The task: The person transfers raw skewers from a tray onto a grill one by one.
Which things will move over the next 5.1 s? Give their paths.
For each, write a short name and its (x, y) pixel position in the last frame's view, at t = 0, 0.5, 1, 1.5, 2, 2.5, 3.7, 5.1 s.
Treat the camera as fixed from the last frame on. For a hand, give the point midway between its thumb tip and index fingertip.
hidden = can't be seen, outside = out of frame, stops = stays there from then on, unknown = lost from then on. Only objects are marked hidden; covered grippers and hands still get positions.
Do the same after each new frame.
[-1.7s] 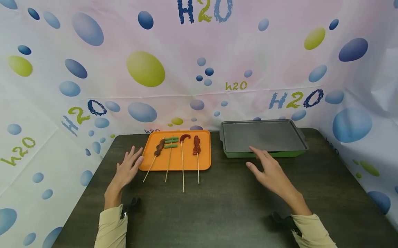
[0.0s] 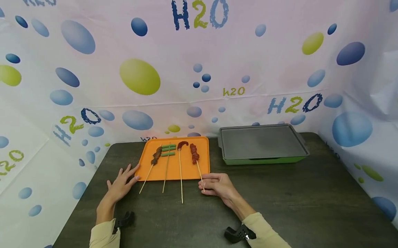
red meat skewer: (195, 158) (204, 149) (223, 141) (231, 142) stops
curved octopus tentacle skewer: (180, 158) (180, 158) (180, 158) (180, 158) (180, 158) (180, 158) (180, 158) (194, 152)
right hand: (201, 180) (210, 178) (227, 169) (234, 166) (240, 163) (224, 166) (184, 185) (197, 189)

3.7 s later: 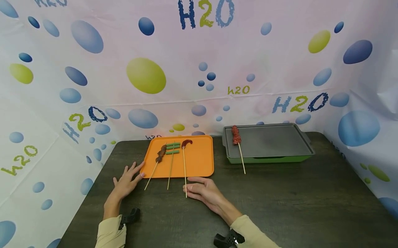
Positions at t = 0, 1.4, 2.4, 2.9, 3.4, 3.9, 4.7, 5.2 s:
curved octopus tentacle skewer: (184, 156) (198, 150) (228, 139) (249, 137) (252, 142) stops
right hand: (188, 183) (202, 187) (238, 176) (256, 171) (260, 172) (264, 166) (222, 166) (190, 175)

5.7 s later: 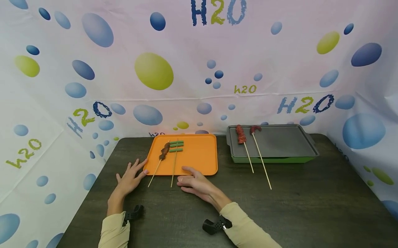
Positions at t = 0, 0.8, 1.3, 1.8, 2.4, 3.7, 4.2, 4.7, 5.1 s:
green vegetable skewer: (176, 151) (177, 150) (179, 150) (184, 146) (197, 141) (252, 121) (273, 121) (279, 126) (277, 133)
right hand: (180, 174) (177, 171) (181, 173) (188, 176) (202, 176) (260, 159) (283, 158) (290, 160) (289, 163)

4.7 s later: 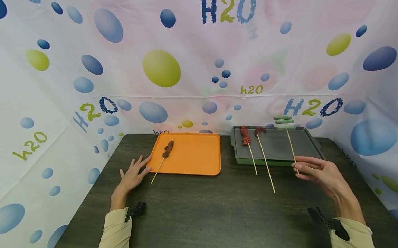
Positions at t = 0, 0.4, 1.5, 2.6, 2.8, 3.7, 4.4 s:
green vegetable skewer: (286, 127) (284, 134) (283, 139) stops
right hand: (296, 162) (295, 166) (298, 164) (241, 163) (224, 165) (185, 170) (165, 175)

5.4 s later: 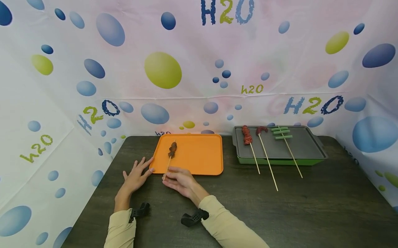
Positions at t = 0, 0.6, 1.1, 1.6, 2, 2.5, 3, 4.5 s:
brown meat skewer: (172, 154) (173, 155) (177, 152) (184, 150) (189, 149) (198, 149) (212, 141) (252, 125)
right hand: (166, 171) (170, 173) (175, 173) (184, 172) (191, 174) (203, 176) (217, 169) (262, 153)

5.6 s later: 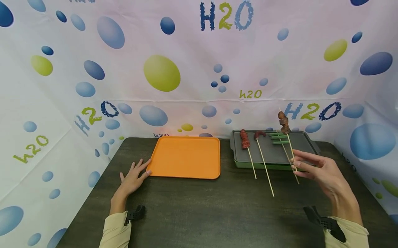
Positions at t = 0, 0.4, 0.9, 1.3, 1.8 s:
brown meat skewer: (286, 129) (296, 131) (304, 140) (303, 145) hidden
right hand: (293, 157) (303, 158) (311, 166) (312, 170) unknown

